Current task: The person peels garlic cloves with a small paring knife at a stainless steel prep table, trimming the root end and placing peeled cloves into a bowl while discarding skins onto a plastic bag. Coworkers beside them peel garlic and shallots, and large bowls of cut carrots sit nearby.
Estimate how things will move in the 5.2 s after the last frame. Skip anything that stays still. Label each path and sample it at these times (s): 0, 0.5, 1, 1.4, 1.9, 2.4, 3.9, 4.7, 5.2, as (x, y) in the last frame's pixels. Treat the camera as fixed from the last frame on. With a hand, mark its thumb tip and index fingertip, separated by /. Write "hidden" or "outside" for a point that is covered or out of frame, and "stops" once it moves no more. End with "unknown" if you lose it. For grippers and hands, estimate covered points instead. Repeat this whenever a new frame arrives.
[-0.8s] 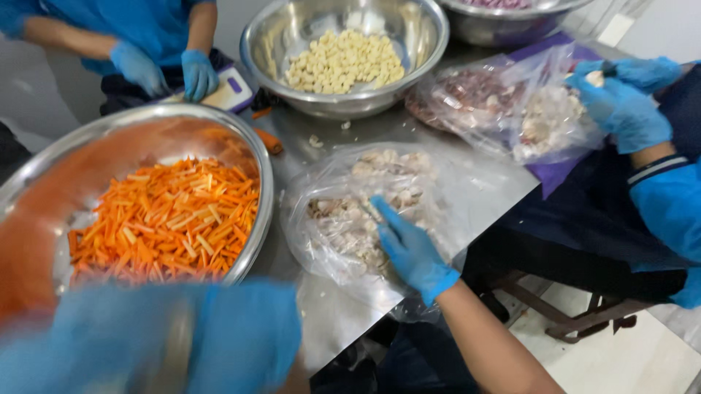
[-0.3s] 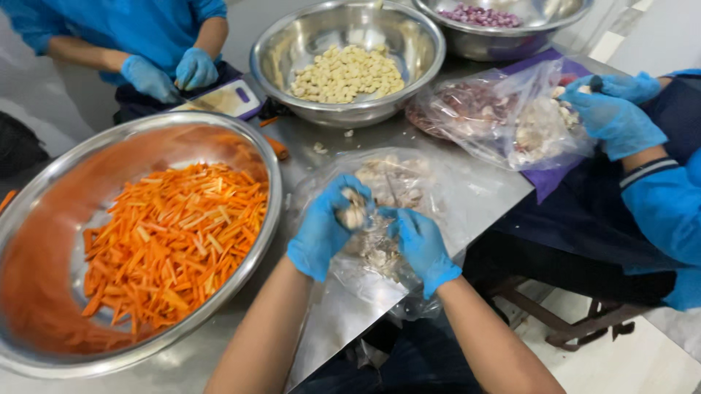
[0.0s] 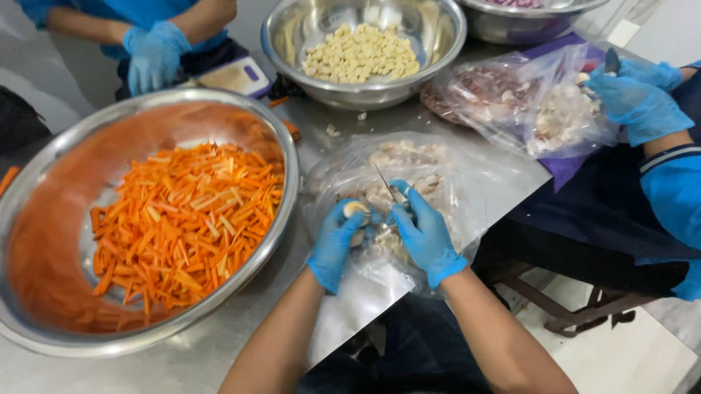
small paring knife: (392, 194) (379, 206) (395, 213) (380, 215) (378, 212) (384, 194) (389, 207) (382, 209) (396, 205)
bunch of garlic cloves: (356, 213) (376, 220) (376, 223) (370, 228) (367, 226) (367, 219) (358, 220) (364, 223) (359, 217)
left hand: (362, 211)/(366, 207) (383, 226)/(383, 214) (381, 227)/(384, 214) (378, 230)/(376, 223) (382, 225)/(380, 226) (381, 222)/(382, 208) (372, 218)/(371, 214) (381, 223)/(380, 219) (373, 216)/(374, 205)
right hand: (397, 211)/(394, 187) (383, 225)/(374, 197) (391, 215)/(393, 208) (388, 230)/(387, 222) (388, 228)/(388, 214) (387, 211)/(386, 203) (395, 225)/(385, 218) (387, 227)/(377, 205) (397, 221)/(391, 197)

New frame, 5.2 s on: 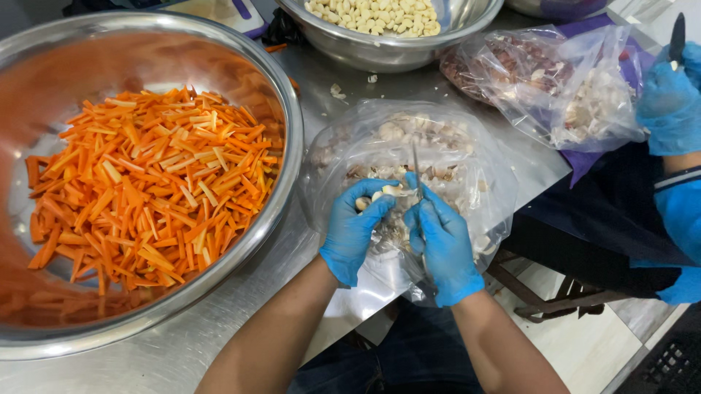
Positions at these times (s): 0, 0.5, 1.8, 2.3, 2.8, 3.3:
small paring knife: (419, 188) (398, 208) (414, 207) (416, 205) (403, 207) (400, 207)
left hand: (391, 199)/(393, 186) (391, 210)/(387, 204) (395, 209)/(399, 197) (385, 200)/(388, 196) (393, 207)/(394, 203) (389, 205)/(392, 200)
right hand: (420, 208)/(414, 178) (414, 232)/(402, 191) (422, 227)/(410, 201) (421, 218)/(409, 193) (410, 234)/(406, 195) (407, 230)/(404, 192)

